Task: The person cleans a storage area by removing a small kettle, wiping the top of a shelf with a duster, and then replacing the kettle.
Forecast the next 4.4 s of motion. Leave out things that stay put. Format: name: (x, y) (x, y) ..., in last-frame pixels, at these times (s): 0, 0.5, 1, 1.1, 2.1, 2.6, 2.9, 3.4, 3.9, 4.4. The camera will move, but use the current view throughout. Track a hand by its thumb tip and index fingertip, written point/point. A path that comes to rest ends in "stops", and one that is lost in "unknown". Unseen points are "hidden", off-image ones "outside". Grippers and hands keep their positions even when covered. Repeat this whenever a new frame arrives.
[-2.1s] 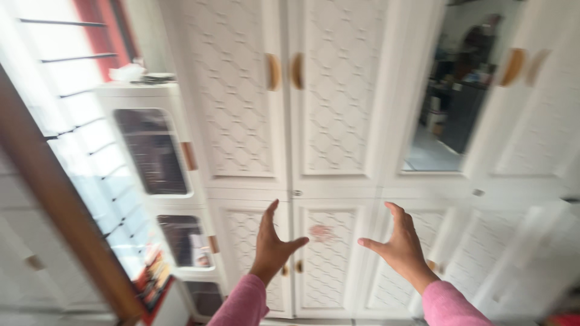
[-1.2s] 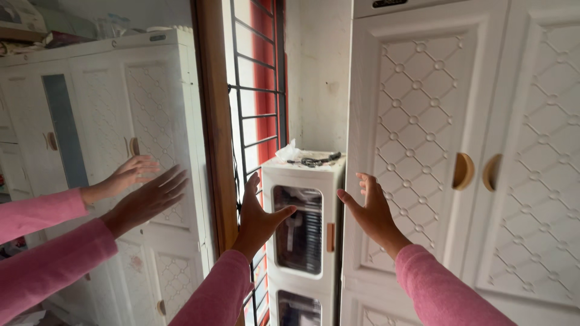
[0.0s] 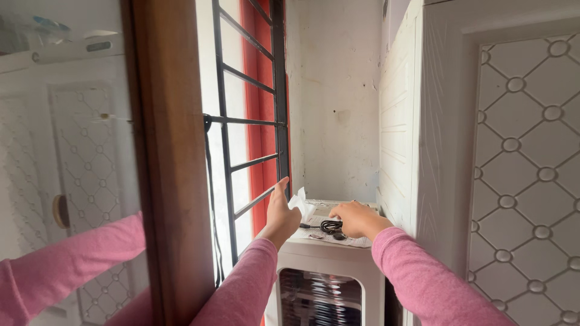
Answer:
black coiled power cable with plug: (332, 226) (337, 222) (347, 185) (347, 179) (359, 190) (364, 192) (371, 219) outside outside hidden
small crumpled white plastic wrapper: (300, 203) (309, 209) (310, 217) (312, 217) (318, 215) (333, 191) (336, 220) outside outside hidden
left hand: (291, 210)/(286, 178) (299, 222)/(305, 196) (311, 221)/(305, 203) (310, 221)/(307, 204) (298, 204)/(300, 200) (307, 180)/(310, 183) (322, 187)/(325, 192) (345, 269)/(353, 257) outside unknown
right hand: (349, 225)/(332, 218) (346, 229)/(341, 222) (348, 192)/(346, 189) (348, 184)/(345, 181) (350, 173)/(350, 182) (343, 173)/(355, 183) (337, 193)/(348, 204) (406, 312)/(418, 323) outside unknown

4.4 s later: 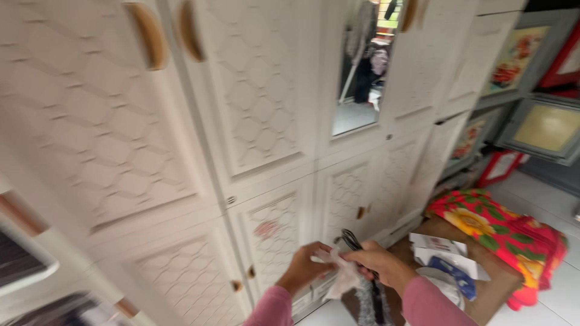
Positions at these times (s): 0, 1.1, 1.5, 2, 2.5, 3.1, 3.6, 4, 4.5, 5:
black coiled power cable with plug: (364, 262) (395, 319) (394, 303) (402, 325) (402, 325) hidden hidden hidden hidden hidden
small crumpled white plastic wrapper: (341, 273) (398, 316) (394, 304) (399, 303) (399, 303) hidden hidden hidden hidden hidden
left hand: (335, 267)/(332, 253) (390, 280)/(380, 264) (400, 288)/(390, 271) (397, 274)/(386, 256) (381, 211)/(361, 186) (154, 231)/(101, 181) unknown
right hand: (343, 255)/(350, 262) (398, 316)/(402, 314) (394, 303)/(397, 299) (401, 286)/(402, 279) (410, 186)/(408, 174) (203, 182)/(207, 153) unknown

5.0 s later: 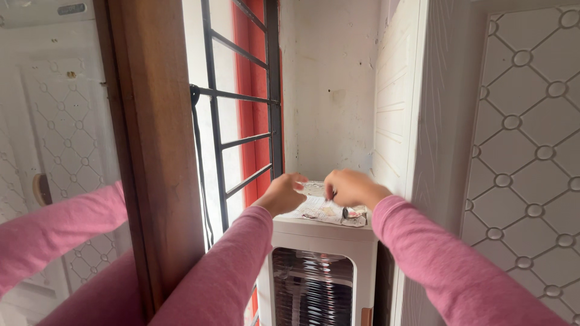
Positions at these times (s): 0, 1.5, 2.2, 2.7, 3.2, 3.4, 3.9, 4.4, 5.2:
printed paper leaflet with small bits: (324, 211) (311, 214) (324, 215) (330, 211) (329, 202) (323, 209) (352, 301) outside hidden
left hand: (300, 199)/(304, 180) (280, 208)/(269, 198) (333, 210)/(321, 222) (318, 226)/(322, 222) (320, 214)/(323, 213) (303, 199)/(305, 203) (300, 246)/(304, 249) outside unknown
right hand: (342, 199)/(331, 197) (332, 232)/(349, 223) (343, 206)/(344, 208) (336, 225)/(337, 215) (340, 218)/(337, 211) (338, 226)/(335, 216) outside/(374, 307) outside unknown

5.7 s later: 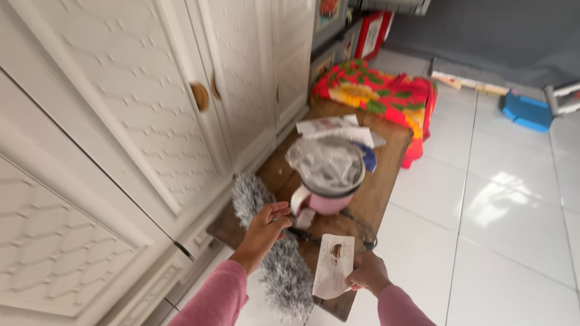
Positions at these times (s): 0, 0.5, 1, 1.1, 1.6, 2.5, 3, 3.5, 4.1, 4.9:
printed paper leaflet with small bits: (333, 265) (329, 265) (306, 285) stops
left hand: (289, 220)/(286, 205) (288, 236)/(285, 221) (128, 165)/(147, 139) outside unknown
right hand: (347, 281)/(350, 270) (340, 273)/(345, 246) (268, 191)/(284, 141) (167, 130)/(213, 67) unknown

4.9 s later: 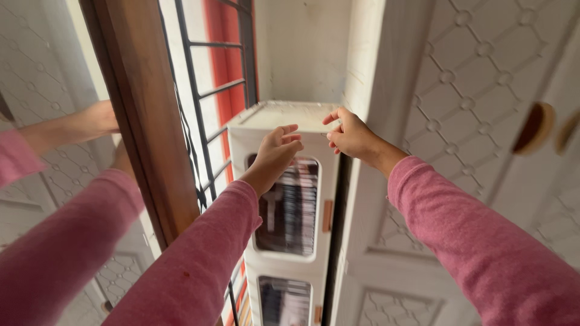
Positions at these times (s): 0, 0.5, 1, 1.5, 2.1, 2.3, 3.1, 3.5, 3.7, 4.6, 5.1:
fluffy grey duster: outside outside outside outside outside outside outside outside outside outside (243, 61)
left hand: (300, 146)/(295, 128) (426, 252)/(417, 222) outside outside outside outside outside outside (430, 309)/(395, 296) (228, 89)/(228, 100) (186, 59)/(192, 60)
right hand: (332, 137)/(327, 125) (485, 260)/(473, 243) outside outside outside outside outside outside outside (412, 38)/(400, 28) (288, 87)/(284, 82)

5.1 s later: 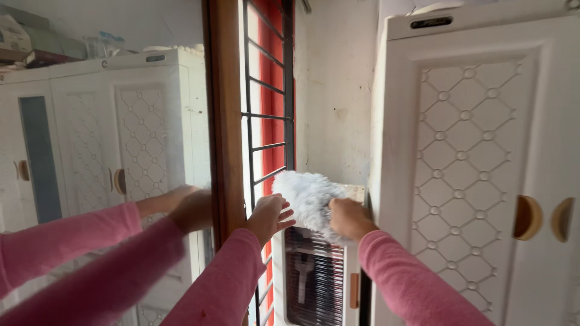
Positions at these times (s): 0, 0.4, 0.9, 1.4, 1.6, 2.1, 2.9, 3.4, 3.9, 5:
fluffy grey duster: (314, 201) (314, 189) (311, 188) (316, 188) (326, 176) (315, 183) (323, 182) (309, 196) (305, 202) (272, 210)
left hand: (282, 199)/(282, 196) (294, 196)/(295, 192) (284, 191)/(286, 184) (285, 194)/(285, 187) (285, 194)/(285, 188) (286, 194)/(286, 188) (287, 189)/(285, 184) (286, 190)/(285, 181) (282, 192)/(283, 178) (248, 201)/(254, 184)
right hand: (342, 219)/(338, 214) (336, 201)/(335, 202) (335, 195)/(332, 195) (335, 197)/(333, 196) (337, 192)/(336, 192) (339, 189)/(339, 185) (349, 193)/(344, 191) (320, 206)/(320, 206) (322, 215)/(322, 212) (288, 210)/(297, 200)

